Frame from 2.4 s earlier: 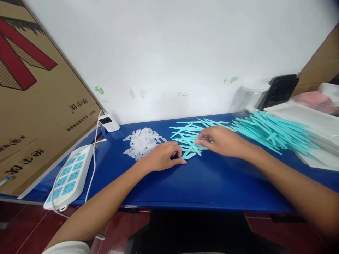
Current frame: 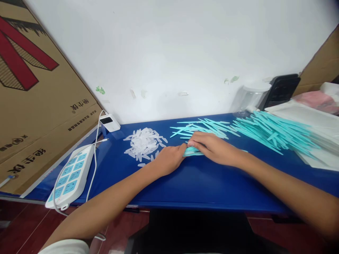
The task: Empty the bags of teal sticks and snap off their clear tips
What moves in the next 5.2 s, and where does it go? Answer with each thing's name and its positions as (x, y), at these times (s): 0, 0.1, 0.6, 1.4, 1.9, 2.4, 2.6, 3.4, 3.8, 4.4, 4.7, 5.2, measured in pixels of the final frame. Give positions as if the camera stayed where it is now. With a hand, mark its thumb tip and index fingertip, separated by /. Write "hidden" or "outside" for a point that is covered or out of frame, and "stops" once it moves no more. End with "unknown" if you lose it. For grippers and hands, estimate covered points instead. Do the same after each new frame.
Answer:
bunch of teal sticks: (191, 151) (190, 151) (186, 133) (186, 134) (172, 126) (164, 117) (177, 127) (184, 138) (185, 137) (171, 122) (172, 126) (178, 133)
clear plastic tips: hidden hidden hidden (201, 125) (216, 115) (170, 152) hidden hidden hidden hidden hidden hidden
left hand: (185, 156)/(185, 151) (185, 155)/(186, 149) (184, 141)/(183, 149) (183, 139)/(182, 146) (170, 130)/(168, 138) (162, 123)/(164, 130) (173, 131)/(169, 140) (183, 141)/(171, 149) (183, 140)/(173, 149) (168, 125)/(170, 136) (167, 132)/(169, 137) (165, 136)/(168, 137)
right hand: (191, 145)/(196, 151) (190, 145)/(194, 152) (202, 127)/(201, 135) (198, 130)/(198, 129) (214, 114)/(216, 116) (182, 147)/(177, 143) (194, 128)/(192, 129) (197, 134)/(193, 132) (198, 131)/(194, 132) (202, 134)/(202, 137) (187, 138)/(185, 138) (187, 132)/(189, 136)

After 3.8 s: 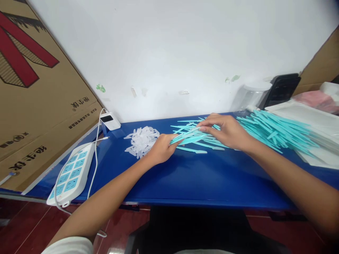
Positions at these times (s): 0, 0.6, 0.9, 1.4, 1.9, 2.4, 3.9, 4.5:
bunch of teal sticks: (186, 135) (172, 120) (173, 125) (179, 131) (181, 132) (180, 130) (191, 131) (192, 131)
left hand: (184, 139)/(174, 147) (169, 124)/(171, 134) (168, 130)/(170, 136) (166, 134)/(168, 135) (166, 135)/(169, 136) (163, 134)/(166, 135) (183, 143)/(185, 139) (189, 143)/(189, 138)
right hand: (200, 129)/(196, 130) (203, 132)/(203, 136) (188, 136)/(186, 136) (188, 130)/(190, 134) (189, 133)/(190, 133) (190, 132)/(191, 130) (182, 142)/(185, 146) (186, 136)/(189, 145)

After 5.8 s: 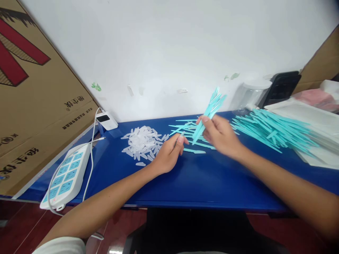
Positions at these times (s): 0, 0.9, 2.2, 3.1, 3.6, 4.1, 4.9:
bunch of teal sticks: (209, 114) (256, 125) hidden hidden hidden hidden hidden
single teal stick: (179, 138) (175, 134) (174, 140) (181, 144) (229, 114) hidden hidden
left hand: (183, 137)/(187, 146) (178, 134)/(182, 141) (179, 133)/(180, 144) (186, 140)/(188, 148) (173, 136)/(162, 148) (167, 136)/(161, 138) (180, 146)/(177, 145)
right hand: (202, 117)/(199, 126) (244, 131)/(249, 130) (200, 124)/(203, 127) (187, 143)/(187, 143) (230, 116)/(233, 117) (235, 123)/(235, 123) (210, 126)/(216, 125)

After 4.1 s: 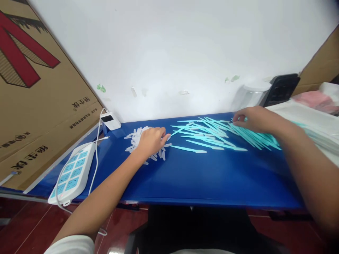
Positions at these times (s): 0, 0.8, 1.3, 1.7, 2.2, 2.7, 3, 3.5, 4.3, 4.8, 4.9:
bunch of teal sticks: (216, 127) (213, 125) (211, 122) (207, 118) (180, 159) (189, 156) (186, 158) (197, 141) (193, 137) stops
left hand: (169, 135)/(163, 138) (182, 145)/(179, 145) (181, 145)/(180, 145) (183, 137)/(183, 138) (183, 141)/(188, 163) (196, 158)/(187, 175) (195, 152)/(183, 167) (191, 144)/(185, 158) (186, 140)/(185, 151) stops
right hand: (235, 124)/(235, 123) (210, 126)/(216, 126) (209, 125)/(215, 128) (203, 125)/(210, 129) (187, 161)/(188, 160) (185, 177)/(190, 156) (186, 180)/(188, 153) (204, 126)/(202, 127) (199, 127)/(199, 133) (200, 130)/(199, 132) (200, 129)/(199, 131)

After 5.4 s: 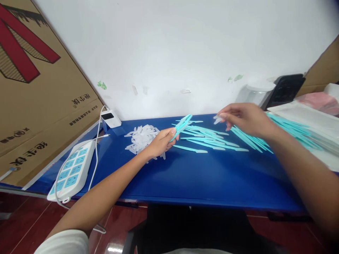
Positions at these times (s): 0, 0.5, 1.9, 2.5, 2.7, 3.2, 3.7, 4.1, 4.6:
bunch of teal sticks: (181, 128) (179, 125) (173, 123) (184, 131) (186, 132) (187, 133) (168, 120) (173, 125) (202, 131)
left hand: (178, 130)/(177, 141) (178, 129)/(179, 138) (171, 124)/(169, 134) (182, 131)/(182, 146) (183, 133)/(183, 147) (184, 134)/(186, 146) (167, 117)/(168, 132) (185, 136)/(169, 139) (197, 155)/(189, 153)
right hand: (216, 116)/(218, 119) (187, 133)/(182, 132) (181, 148)/(175, 141) (193, 130)/(189, 128) (193, 131)/(189, 128) (194, 127)/(191, 127) (199, 136)/(199, 137) (185, 139)/(181, 135) (194, 127)/(191, 139)

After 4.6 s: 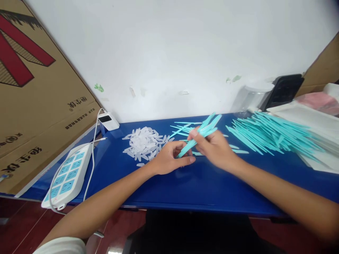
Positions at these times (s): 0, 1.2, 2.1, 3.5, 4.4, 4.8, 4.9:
bunch of teal sticks: (200, 134) (243, 127) hidden hidden hidden hidden hidden
bunch of teal sticks: hidden (211, 145) (199, 144) (197, 144) (191, 152) (192, 147) (191, 142)
left hand: (195, 158)/(188, 156) (167, 135)/(169, 130) (165, 136)/(169, 125) (169, 141)/(165, 125) (194, 161)/(186, 154) (186, 152)/(181, 153) (184, 149)/(179, 152)
right hand: (192, 131)/(189, 142) (228, 125)/(235, 124) (196, 140)/(202, 144) (198, 149)/(201, 143) (191, 157)/(198, 159) (196, 147)/(197, 148) (196, 143)/(199, 144)

